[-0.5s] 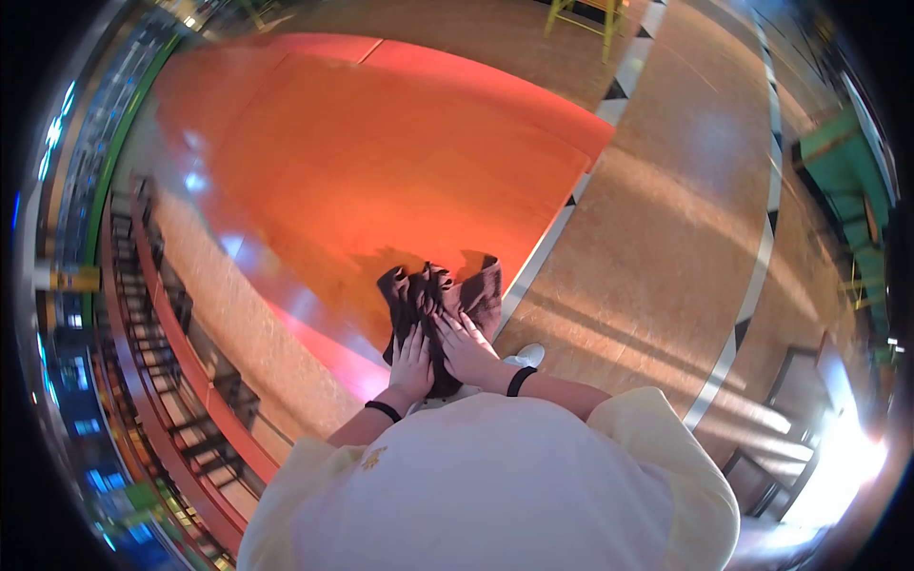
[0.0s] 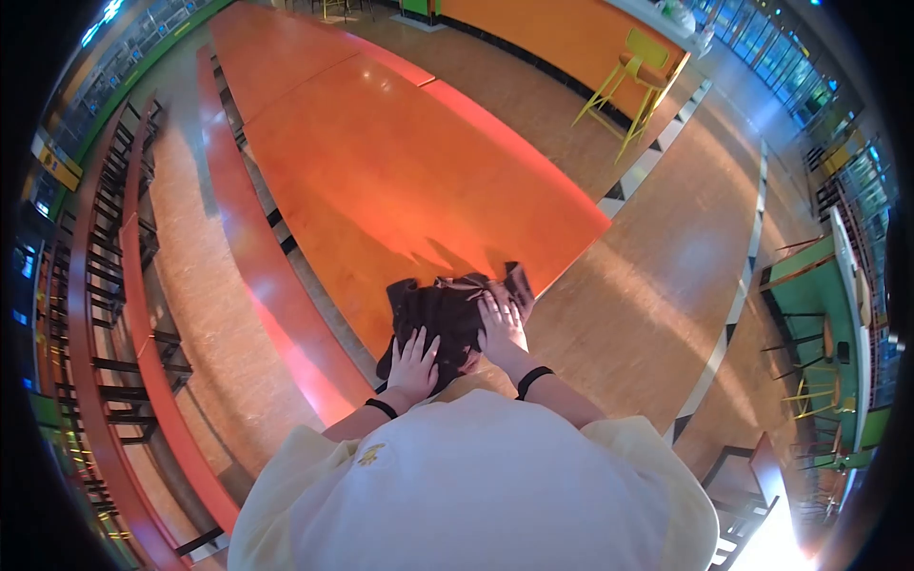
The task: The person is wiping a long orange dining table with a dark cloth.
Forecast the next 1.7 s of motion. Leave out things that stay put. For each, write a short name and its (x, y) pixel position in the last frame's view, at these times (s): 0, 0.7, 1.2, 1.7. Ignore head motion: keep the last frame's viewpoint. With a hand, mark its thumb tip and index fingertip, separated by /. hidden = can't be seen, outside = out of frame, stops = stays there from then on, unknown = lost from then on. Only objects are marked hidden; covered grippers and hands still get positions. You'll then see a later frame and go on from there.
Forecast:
dark brown cloth: (451, 320) (505, 230) (462, 217) (532, 249)
left hand: (434, 363)/(435, 334) (504, 262)/(498, 235) (448, 305)/(425, 290) (501, 316)/(484, 300)
right hand: (479, 329)/(482, 296) (522, 220)/(524, 191) (451, 215)/(435, 200) (536, 241)/(527, 218)

